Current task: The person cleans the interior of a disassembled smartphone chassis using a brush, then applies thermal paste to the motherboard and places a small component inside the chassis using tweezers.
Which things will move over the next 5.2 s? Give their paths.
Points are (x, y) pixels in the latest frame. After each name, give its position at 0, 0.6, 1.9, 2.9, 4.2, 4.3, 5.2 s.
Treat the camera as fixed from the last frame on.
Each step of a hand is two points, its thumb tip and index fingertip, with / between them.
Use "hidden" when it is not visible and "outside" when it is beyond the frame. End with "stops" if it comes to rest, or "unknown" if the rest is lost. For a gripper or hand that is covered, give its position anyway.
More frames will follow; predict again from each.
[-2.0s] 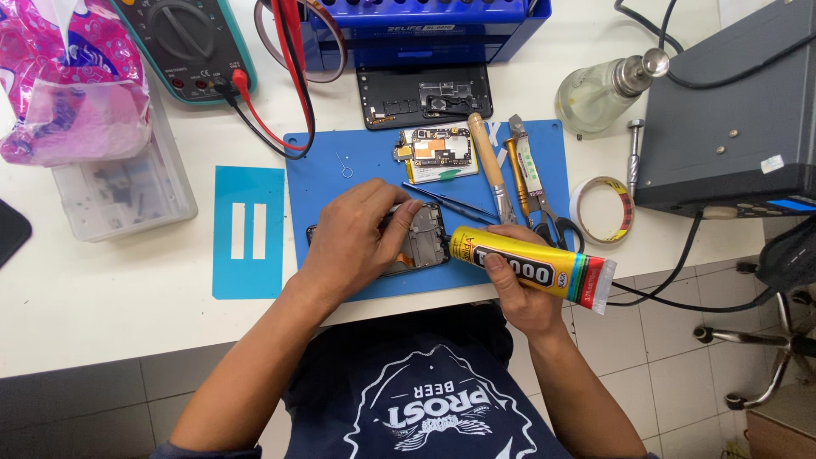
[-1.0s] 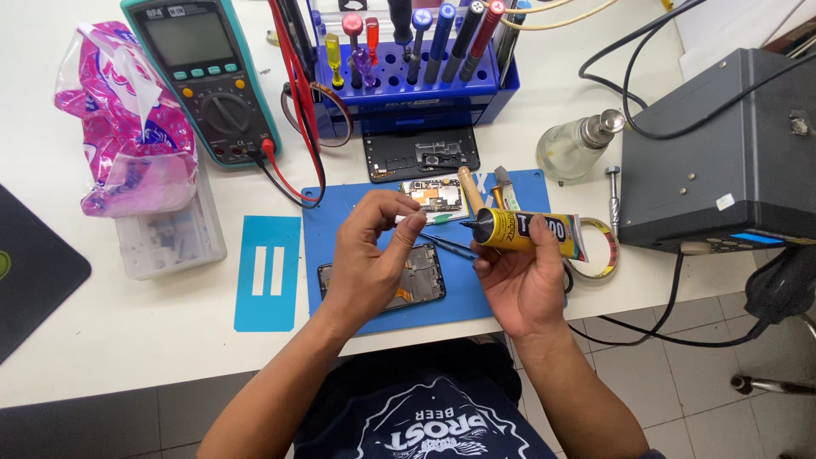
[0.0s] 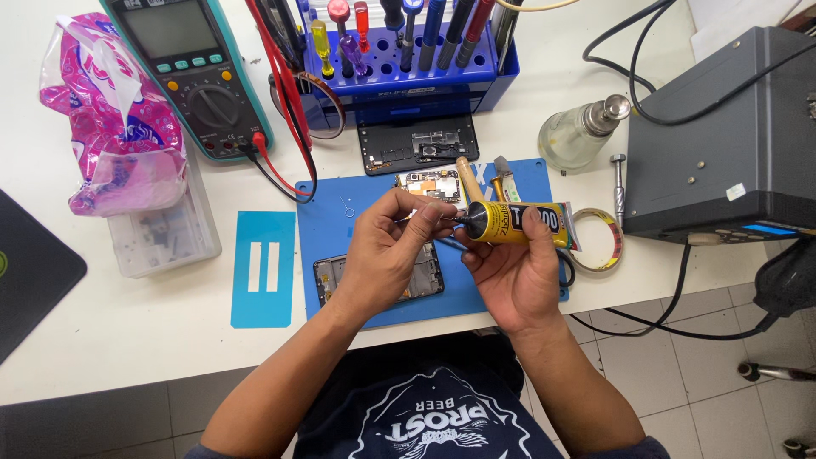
yellow T-7000 glue tube: (519, 223) (519, 227) (544, 222) (511, 203) (529, 159) (521, 162) (512, 172)
white glue tube cap: hidden hidden (475, 263) (517, 290) hidden hidden (531, 236)
small black phone component: (449, 218) (443, 224) (364, 225) hidden hidden hidden (406, 222)
left hand: (437, 204)/(442, 210) (433, 204)/(436, 214) (475, 265)/(464, 265) (371, 221)/(370, 210) (373, 230)/(368, 223) (374, 230)/(368, 227) (396, 218)/(404, 225)
right hand: (530, 212)/(497, 207) (528, 215)/(492, 210) (551, 221)/(536, 205) (488, 211)/(508, 169) (511, 169)/(546, 150) (509, 171)/(545, 152) (435, 239)/(436, 218)

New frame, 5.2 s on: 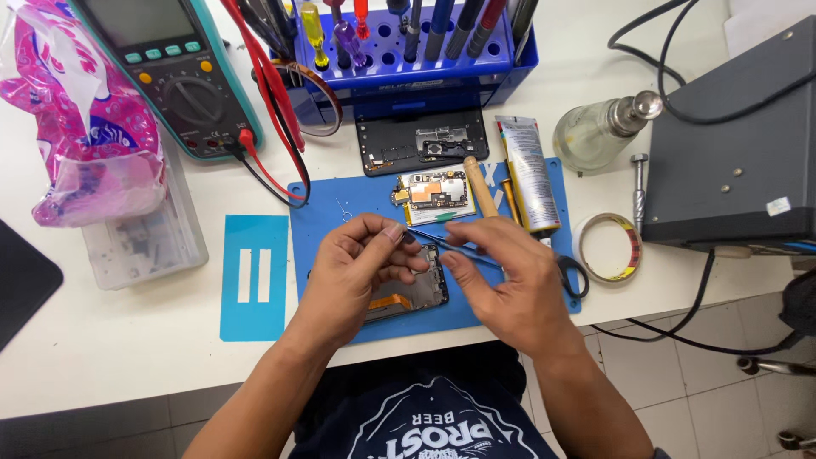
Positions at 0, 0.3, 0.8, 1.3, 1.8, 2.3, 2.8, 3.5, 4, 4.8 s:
small black phone component: (408, 236) (417, 233) (422, 232) (416, 228) (422, 230) (422, 238) (422, 220) (358, 235) (267, 234) (349, 228)
left hand: (397, 228)/(406, 235) (407, 224)/(415, 231) (418, 217)/(427, 224) (415, 218)/(425, 228) (419, 228)/(422, 236) (414, 229)/(423, 236) (409, 211)/(423, 220) (343, 228)/(358, 235) (268, 233)/(289, 233) (344, 223)/(358, 226)
right hand: (441, 255)/(442, 231) (421, 245)/(414, 228) (424, 237)/(421, 226) (426, 227)/(418, 219) (429, 226)/(425, 227) (446, 231)/(442, 241) (462, 255)/(457, 264) (379, 227)/(372, 236) (347, 228)/(349, 235) (368, 229)/(370, 173)

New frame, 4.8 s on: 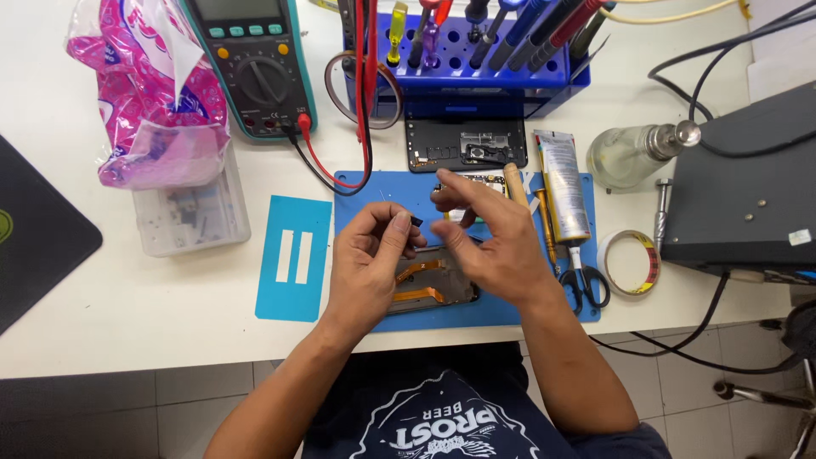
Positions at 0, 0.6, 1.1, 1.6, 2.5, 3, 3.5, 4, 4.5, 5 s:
small black phone component: (416, 221) (469, 230) (490, 245) (481, 273) (490, 272) (493, 273) (499, 270) (504, 257) (505, 261) (485, 283)
left hand: (403, 216)/(413, 220) (462, 222)/(475, 235) (452, 221)/(468, 204) (475, 277)/(475, 272) (487, 274)/(477, 284) (485, 271)/(482, 277) (497, 259)/(494, 279) (498, 249)/(497, 267) (498, 258)/(504, 273) (465, 269)/(470, 261)
right hand: (430, 224)/(436, 171) (470, 245)/(470, 222) (490, 250)/(495, 233) (485, 281)/(480, 271) (492, 284)/(491, 272) (497, 279)/(505, 271) (497, 274)/(504, 269) (499, 265)/(506, 261) (508, 265)/(507, 258) (489, 280)/(488, 276)

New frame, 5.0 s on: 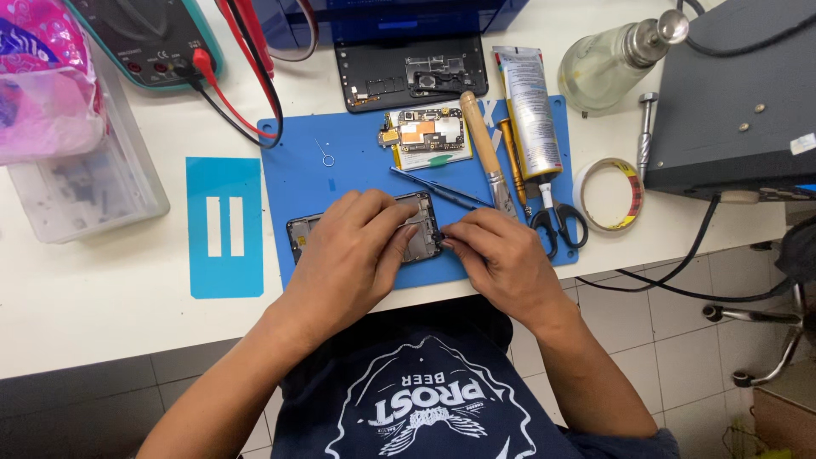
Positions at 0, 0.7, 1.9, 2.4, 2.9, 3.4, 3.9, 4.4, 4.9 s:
small black phone component: (441, 237) (456, 226) (442, 211) (438, 204) (432, 212) (435, 209) (437, 216) (451, 205) (444, 213)
left hand: (412, 224)/(418, 214) (451, 221)/(454, 236) (437, 200)/(446, 224) (430, 191)/(443, 220) (422, 209)/(429, 221) (421, 204)/(430, 218) (427, 211)/(433, 219) (415, 228)/(406, 218) (424, 216)/(426, 219)
right hand: (446, 233)/(444, 229) (458, 225)/(459, 225) (440, 216)/(438, 206) (439, 212)/(436, 199) (441, 210)/(430, 204) (441, 211)/(437, 203) (445, 209)/(435, 212) (454, 203)/(445, 204) (448, 214)/(442, 209)

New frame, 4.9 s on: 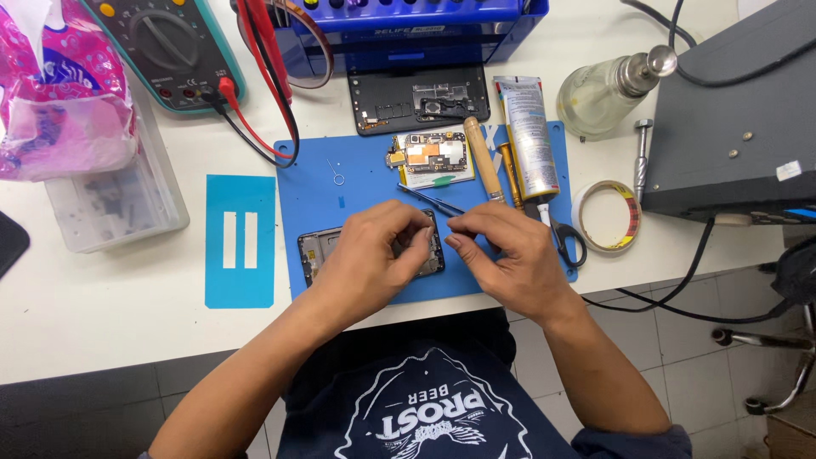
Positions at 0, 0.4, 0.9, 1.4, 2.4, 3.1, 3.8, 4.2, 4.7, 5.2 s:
left hand: (428, 232)/(430, 234) (431, 212)/(440, 229) (435, 211)/(437, 234) (441, 218)/(441, 235) (428, 225)/(436, 238) (415, 220)/(427, 218) (443, 242)/(445, 245) (435, 227)/(436, 256) (436, 230)/(435, 259) (424, 218)/(431, 240)
right hand: (451, 230)/(445, 226) (451, 225)/(442, 223) (449, 232)/(444, 229) (449, 226)/(446, 226) (446, 230)/(441, 225) (455, 231)/(449, 228) (461, 238)/(455, 243) (458, 233)/(451, 226) (452, 239)/(447, 232) (461, 224)/(456, 222)

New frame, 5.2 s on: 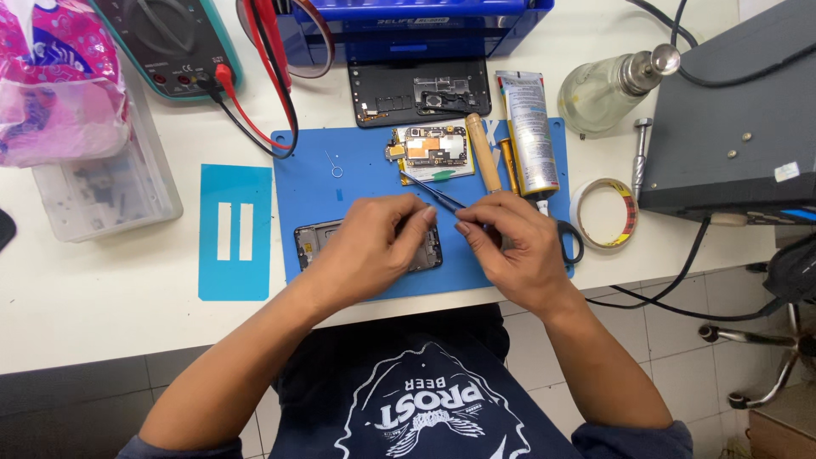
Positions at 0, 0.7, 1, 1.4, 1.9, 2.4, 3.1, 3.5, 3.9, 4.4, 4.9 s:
blue metal tweezers: (447, 201) (447, 201) (459, 203) (462, 192) (503, 254) (497, 254) (497, 254) (496, 252) (496, 251) (487, 250) (512, 219)
left hand: (424, 211)/(431, 234) (423, 228)/(417, 224) (422, 221)/(415, 222) (401, 220)/(404, 217) (403, 228)/(420, 220) (406, 227)/(423, 218) (407, 228)/(422, 219) (404, 229)/(421, 217) (405, 229)/(422, 218) (404, 229)/(421, 221) (409, 220)/(421, 207)
right hand: (461, 218)/(456, 215) (476, 215)/(466, 210) (491, 221)/(484, 210) (467, 205)/(468, 196) (478, 255)/(486, 246) (465, 249)/(471, 243) (464, 250)/(470, 246) (466, 250)/(470, 246) (465, 248)/(470, 244) (459, 247)/(461, 245) (486, 223)/(493, 218)

